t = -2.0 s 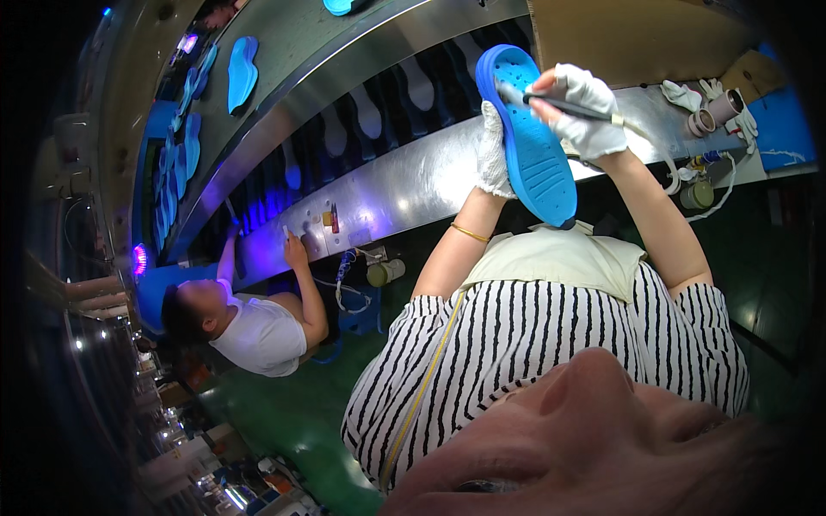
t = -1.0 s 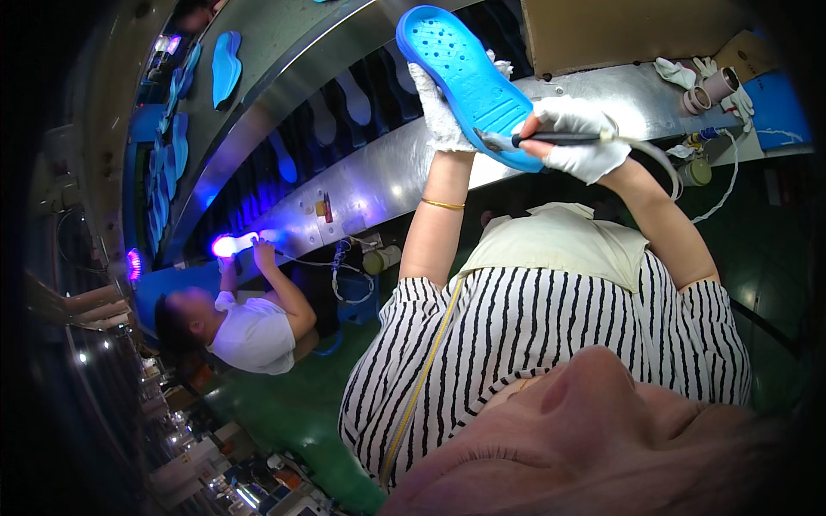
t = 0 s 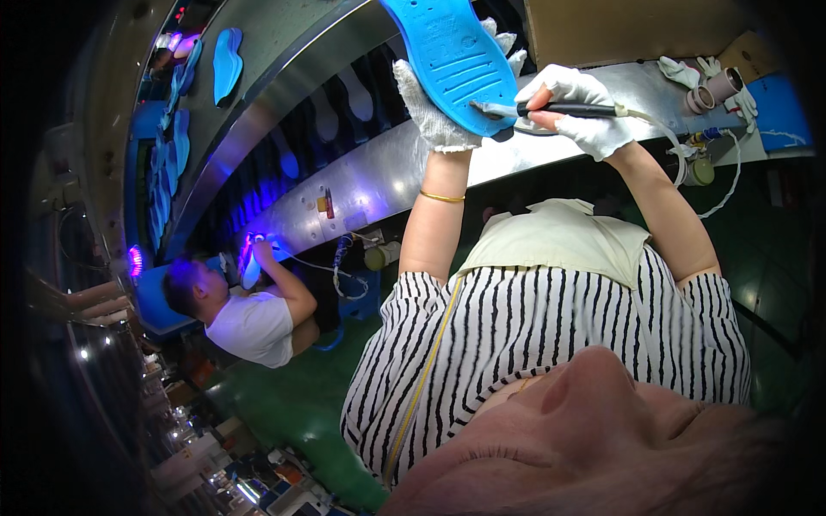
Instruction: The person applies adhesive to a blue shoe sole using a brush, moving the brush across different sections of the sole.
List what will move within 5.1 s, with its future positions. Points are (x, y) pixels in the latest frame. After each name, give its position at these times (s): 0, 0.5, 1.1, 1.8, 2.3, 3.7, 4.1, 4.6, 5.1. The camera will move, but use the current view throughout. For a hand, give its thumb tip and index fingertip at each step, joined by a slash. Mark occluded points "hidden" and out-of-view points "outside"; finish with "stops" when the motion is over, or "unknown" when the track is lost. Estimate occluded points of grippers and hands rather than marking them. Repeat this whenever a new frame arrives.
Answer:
blue shoe sole: (452, 54) (470, 54) (523, 58) (526, 68) (519, 84) (497, 60) (481, 55) (354, 24) (261, 22)
black-handled glue brush with tube: (549, 110) (543, 110) (536, 101) (552, 81) (610, 5) (563, 89) (559, 70) (532, 55) (558, 64)
left hand: (391, 66)/(457, 17) (397, 35)/(482, 14) (484, 31)/(510, 49) (472, 39)/(522, 51) (470, 61)/(536, 69) (441, 58)/(495, 48) (424, 62)/(480, 46) (275, 57)/(347, 1) (243, 77)/(229, 59)
right hand: (533, 124)/(535, 116) (535, 128)/(536, 115) (532, 118)/(529, 112) (544, 98)/(543, 86) (614, 10)/(595, 8) (563, 99)/(561, 92) (558, 72)/(555, 66) (516, 77)/(518, 64) (558, 73)/(560, 59)

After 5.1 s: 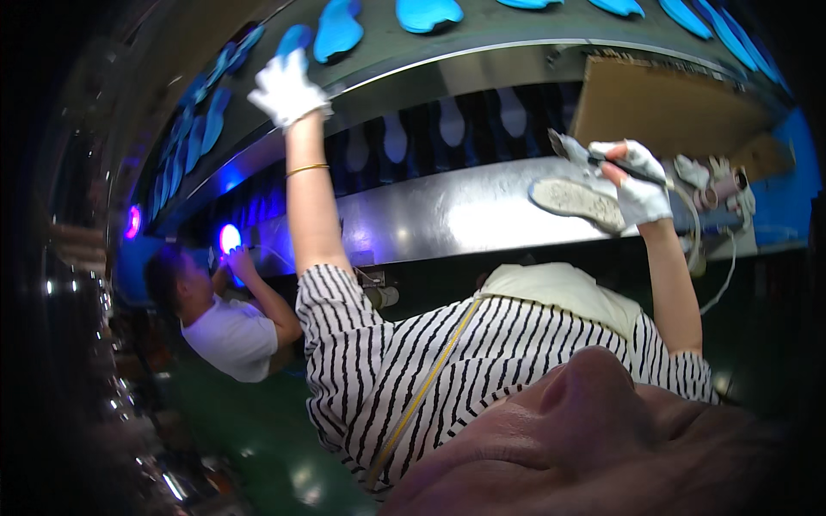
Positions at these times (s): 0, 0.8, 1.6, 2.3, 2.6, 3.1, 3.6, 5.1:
blue shoe sole: (293, 46) (467, 210) (526, 202) (527, 218) (517, 210) (497, 198) (485, 196) (485, 196)
black-handled glue brush with tube: (607, 160) (597, 184) (584, 232) (582, 202) (553, 235) (617, 211) (632, 232) (679, 258)
round green jar lid: (699, 268) (699, 268) (699, 268) (699, 268) (699, 268) (699, 268) (699, 268) (702, 290)
left hand: (310, 74)/(303, 50) (368, 110)/(419, 120) (466, 143)/(539, 137) (464, 163)/(524, 154) (455, 160)/(533, 151) (457, 160)/(473, 159) (612, 217)/(616, 248) (677, 263)/(672, 252)
right hand: (604, 168)/(609, 155) (586, 189)/(590, 179) (581, 247)/(582, 234) (574, 208)/(576, 200) (556, 250)/(550, 235) (621, 211)/(620, 203) (625, 236)/(636, 230) (694, 296)/(710, 294)

